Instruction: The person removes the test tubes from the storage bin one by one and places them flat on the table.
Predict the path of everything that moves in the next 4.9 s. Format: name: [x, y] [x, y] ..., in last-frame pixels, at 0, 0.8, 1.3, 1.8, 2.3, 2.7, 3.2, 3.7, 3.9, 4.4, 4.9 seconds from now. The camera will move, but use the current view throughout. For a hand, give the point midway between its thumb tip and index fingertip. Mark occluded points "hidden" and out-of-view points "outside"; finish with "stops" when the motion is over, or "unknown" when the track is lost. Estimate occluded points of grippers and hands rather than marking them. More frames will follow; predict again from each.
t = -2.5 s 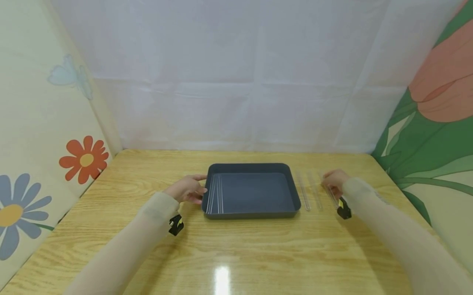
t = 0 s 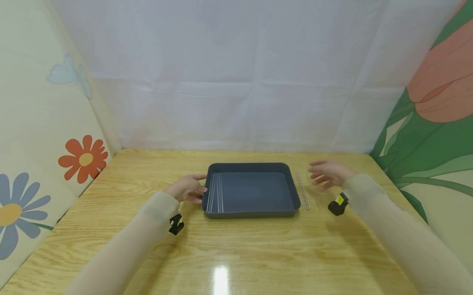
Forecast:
right hand: [302, 167] [287, 167] [279, 168] [268, 169] [262, 169] [256, 171] [253, 170] [247, 171] [244, 171] [239, 172] [236, 174]

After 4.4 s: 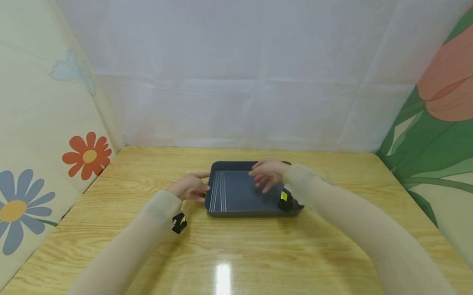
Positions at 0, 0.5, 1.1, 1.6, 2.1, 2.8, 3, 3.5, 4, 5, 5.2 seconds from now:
clear glass test tube: [222, 193] [222, 193] [222, 193] [222, 193] [222, 193] [222, 194] [223, 194] [229, 194] [230, 191] [237, 182] [239, 180]
right hand: [243, 171] [239, 173] [231, 175] [224, 177] [218, 183] [215, 186] [215, 187] [218, 188] [219, 187] [224, 173] [225, 172]

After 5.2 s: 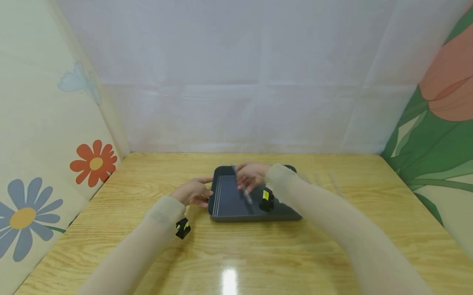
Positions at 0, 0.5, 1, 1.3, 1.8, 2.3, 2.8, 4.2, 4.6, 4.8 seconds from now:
clear glass test tube: [242, 184] [251, 182] [257, 182] [262, 182] [267, 183] [271, 183] [277, 184] [292, 183] [299, 184] [302, 184]
right hand: [228, 176] [236, 173] [242, 171] [247, 172] [253, 172] [257, 172] [262, 172] [278, 173] [285, 173] [287, 172]

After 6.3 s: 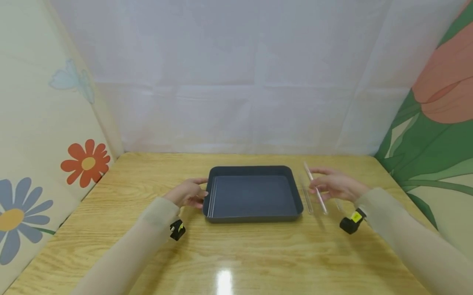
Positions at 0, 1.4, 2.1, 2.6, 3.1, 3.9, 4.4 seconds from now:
clear glass test tube: [316, 188] [331, 192] [341, 191] [347, 191] [351, 191] [357, 187] [354, 190]
right hand: [301, 178] [317, 180] [328, 181] [334, 180] [338, 180] [344, 178] [342, 180]

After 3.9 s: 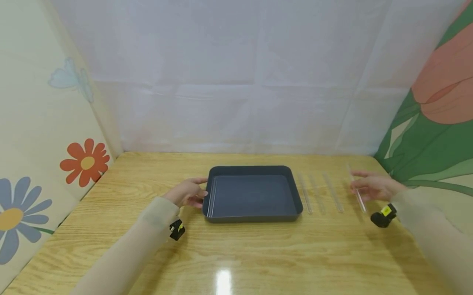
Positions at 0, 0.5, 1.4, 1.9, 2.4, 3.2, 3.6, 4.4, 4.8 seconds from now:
clear glass test tube: [356, 188] [353, 190] [349, 193] stops
right hand: [343, 178] [342, 180] [337, 183] [337, 184] [334, 187] [337, 186] [341, 184] [336, 177] [329, 174]

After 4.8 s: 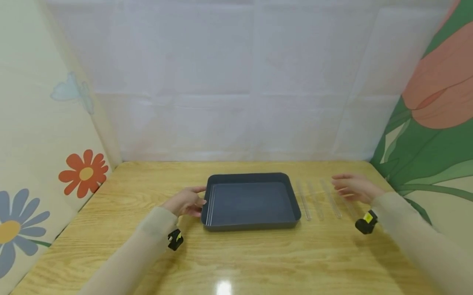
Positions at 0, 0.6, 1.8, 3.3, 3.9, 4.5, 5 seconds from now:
right hand: [325, 179] [317, 181] [299, 181] [279, 179] [271, 179] [261, 180] [251, 180]

